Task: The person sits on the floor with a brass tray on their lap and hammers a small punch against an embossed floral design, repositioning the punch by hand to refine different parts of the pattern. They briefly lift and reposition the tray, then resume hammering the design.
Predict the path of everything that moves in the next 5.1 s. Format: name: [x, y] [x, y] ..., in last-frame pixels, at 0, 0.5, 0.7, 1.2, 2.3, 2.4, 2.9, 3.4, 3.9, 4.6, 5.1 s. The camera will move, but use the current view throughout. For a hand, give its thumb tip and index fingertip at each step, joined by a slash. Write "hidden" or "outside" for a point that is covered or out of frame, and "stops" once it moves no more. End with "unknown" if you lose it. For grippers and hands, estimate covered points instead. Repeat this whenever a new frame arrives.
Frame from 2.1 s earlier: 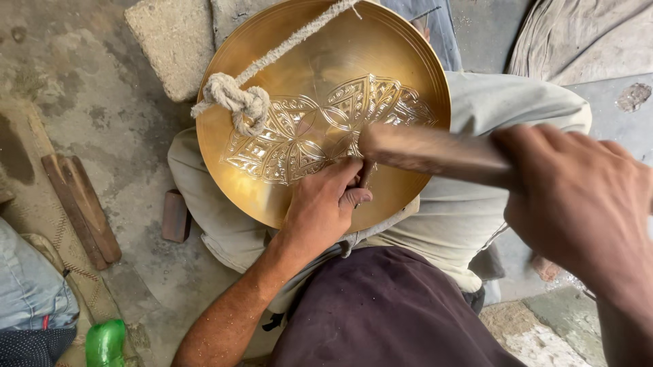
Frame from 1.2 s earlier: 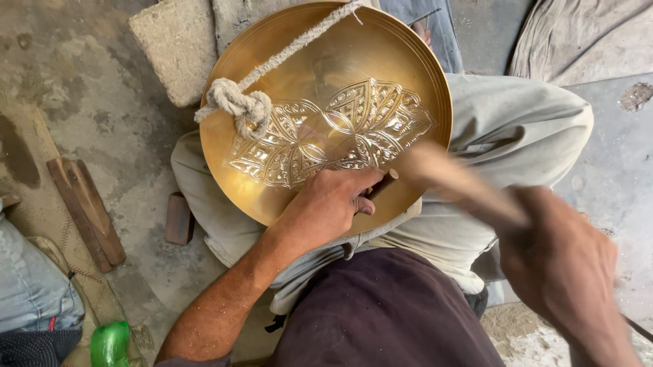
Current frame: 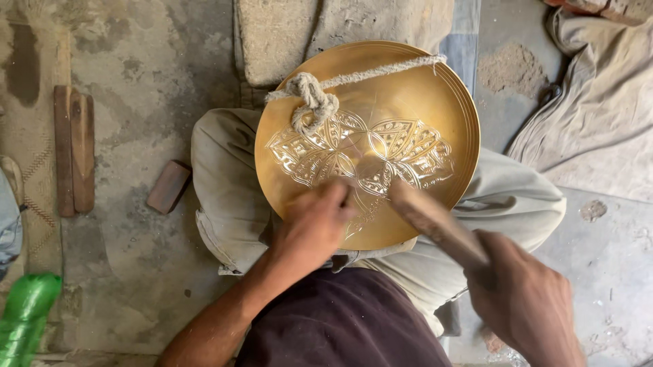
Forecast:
wooden hammering stick: [464, 248] [492, 236] [499, 227] [353, 144] [419, 157] [440, 156] [407, 170] [400, 169] [393, 177] [435, 172] [424, 163]
small metal punch: [347, 194] [259, 192] [278, 182] [279, 184] [304, 179] [305, 178] [297, 189] [295, 194] [297, 199] [312, 189] [302, 195]
left hand: [354, 209]/[343, 199] [276, 194]/[259, 181] [296, 185]/[273, 172] [299, 189]/[276, 184] [313, 191]/[303, 178] [314, 192]/[301, 178] [311, 198]/[295, 188] [310, 199]/[292, 198] [313, 201]/[294, 199] [322, 203]/[306, 190] [317, 206]/[298, 199]
right hand: [470, 267]/[480, 234] [462, 256]/[489, 243] [462, 259]/[497, 224] [396, 168]/[382, 120] [446, 169]/[422, 129] [439, 177]/[435, 127] [434, 176]/[418, 126] [424, 171]/[391, 141] [421, 187]/[384, 150] [452, 175]/[424, 147] [434, 164]/[413, 135]

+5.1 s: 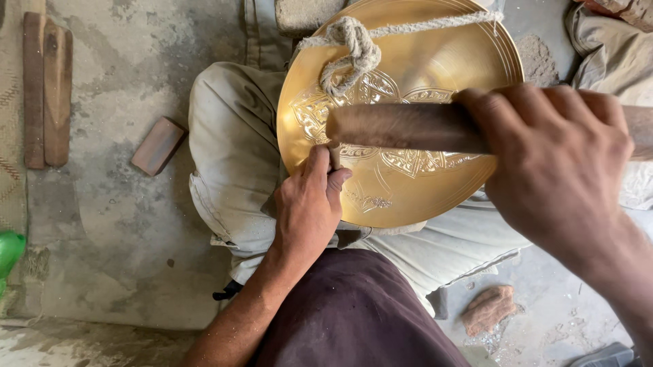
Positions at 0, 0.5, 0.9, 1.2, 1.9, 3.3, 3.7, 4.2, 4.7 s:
wooden hammering stick: [485, 128] [467, 130] [448, 99] [443, 123] [486, 139] [446, 105] [467, 96] [451, 102] [446, 107]
small metal punch: [335, 158] [327, 167] [323, 173] [323, 173] [340, 165] [330, 172] stops
left hand: [350, 172]/[329, 162] [344, 173]/[324, 173] [342, 178]/[322, 181] [343, 179]/[323, 183] [355, 176]/[338, 168] [349, 182]/[327, 186] stops
right hand: [495, 130]/[477, 97] [481, 126]/[458, 95] [467, 131]/[451, 89] [472, 135]/[459, 93] [507, 141]/[495, 106] [469, 118]/[460, 71] [479, 114]/[458, 75] [458, 110]/[435, 75] [450, 105]/[438, 78]

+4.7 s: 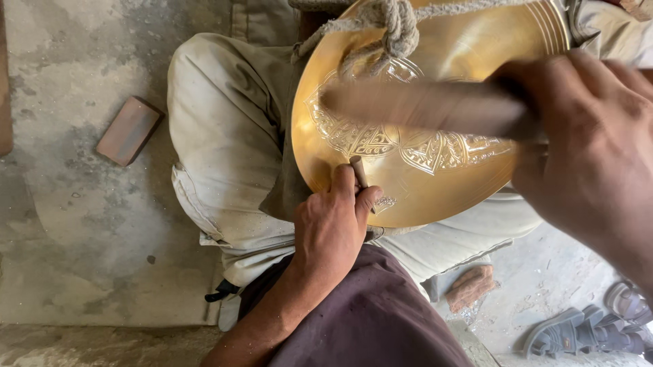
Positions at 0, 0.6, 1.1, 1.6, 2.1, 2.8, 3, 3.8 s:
engraved brass tray: [428, 106] [428, 106] [428, 106] [428, 121] [197, 195] [75, 315] [174, 282] [570, 152]
wooden hammering stick: [495, 110] [594, 163] [397, 248] stops
small metal punch: [361, 176] [294, 174] [254, 194] [306, 169] [18, 275] outside [32, 326] outside
knotted white rope: [400, 26] [400, 26] [400, 26] [400, 26] [400, 26] [400, 26] [400, 26] [457, 14]
left hand: [380, 190]/[352, 187] [320, 184]/[305, 181] [273, 194]/[269, 182] [344, 159]/[319, 173] [62, 263]/[78, 253] outside unknown
right hand: [516, 116]/[509, 84] [574, 191]/[614, 156] [494, 238]/[510, 218] [551, 207]/[506, 193] [484, 209]/[430, 199] [478, 188]/[435, 185] [460, 238]/[425, 190] outside

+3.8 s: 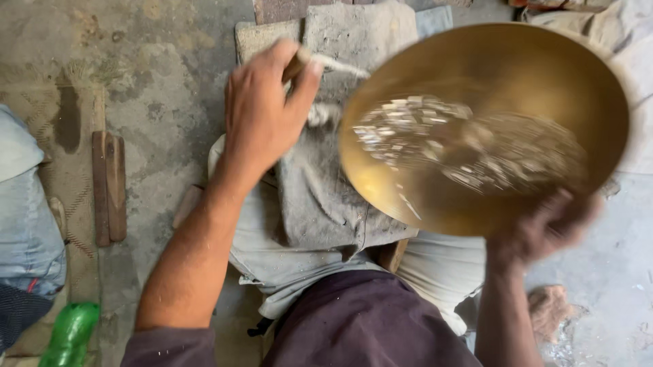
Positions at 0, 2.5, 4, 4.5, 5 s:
engraved brass tray: [485, 129] [350, 135] stops
wooden hammering stick: [394, 255] hidden [554, 169] [537, 173] [522, 153]
small metal punch: [295, 64] hidden [416, 153] [416, 156] [405, 158]
knotted white rope: [326, 69] [340, 104] [320, 100] stops
left hand: [314, 71]/[298, 83] [299, 56]/[281, 57] [413, 172]/[416, 148] [412, 170]/[416, 153] [409, 175]/[404, 154]
right hand: [561, 182]/[581, 167] [455, 145]/[444, 150] [507, 197]/[533, 173] [531, 161]/[545, 150] [526, 157]/[537, 135]

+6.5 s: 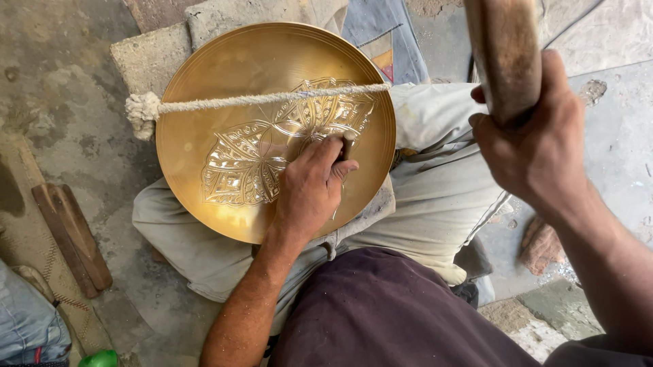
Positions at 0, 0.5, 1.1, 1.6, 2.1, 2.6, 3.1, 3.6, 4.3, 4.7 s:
wooden hammering stick: [507, 61] [484, 144] [510, 104] [438, 118] [464, 123] [460, 162] [508, 156] [437, 137] [463, 142] [454, 166]
small metal punch: [345, 148] [363, 152] [363, 156] [341, 155] [353, 160] [363, 166] [381, 176] [341, 171] [356, 169] [352, 170]
left hand: [358, 163]/[344, 145] [362, 169]/[361, 146] [359, 170]/[362, 150] [353, 169]/[338, 155] [363, 178]/[352, 154] [365, 180]/[365, 161] [360, 187]/[376, 174] [351, 185]/[339, 167] [354, 183]/[353, 165] [343, 182]/[351, 164]
right hand: [489, 110]/[489, 89] [490, 146]/[492, 124] [467, 164]/[469, 138] [471, 109]/[452, 77] [478, 133]/[481, 107] [487, 162]/[491, 141] [462, 196]/[468, 180] [450, 135]/[447, 118] [467, 164]/[473, 135] [456, 168]/[458, 147]

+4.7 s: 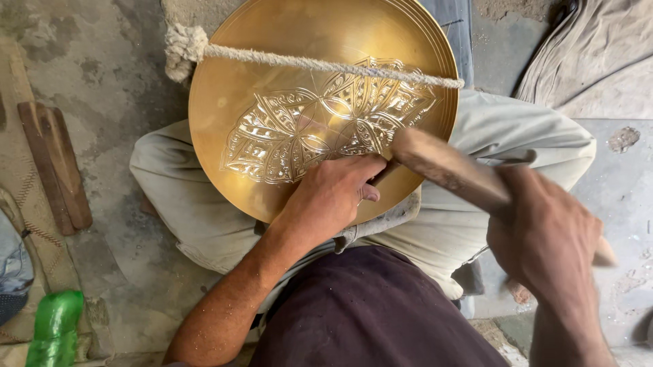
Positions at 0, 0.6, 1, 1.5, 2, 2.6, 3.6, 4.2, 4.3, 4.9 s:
wooden hammering stick: [495, 194] [507, 147] [506, 109] [412, 75] [368, 96] [390, 38] [376, 102] [324, 105] [377, 128] [472, 96]
small metal punch: [385, 173] [382, 168] [255, 176] [260, 169] [273, 168] [287, 148] [292, 168] [289, 177] [296, 180] [206, 214]
left hand: [372, 183]/[386, 167] [375, 188]/[380, 166] [286, 180]/[269, 176] [289, 165]/[269, 168] [297, 159]/[276, 163] [311, 159]/[286, 153] [313, 169]/[288, 167] [316, 175]/[291, 176] [316, 175]/[293, 179] [234, 216]/[213, 205]
right hand: [496, 196]/[504, 174] [493, 187]/[494, 163] [490, 176]/[515, 142] [467, 89]/[441, 16] [359, 79]/[299, 64] [433, 76]/[377, 42] [405, 78]/[349, 67] [394, 90]/[353, 72] [375, 93]/[340, 82] [458, 164]/[485, 119]

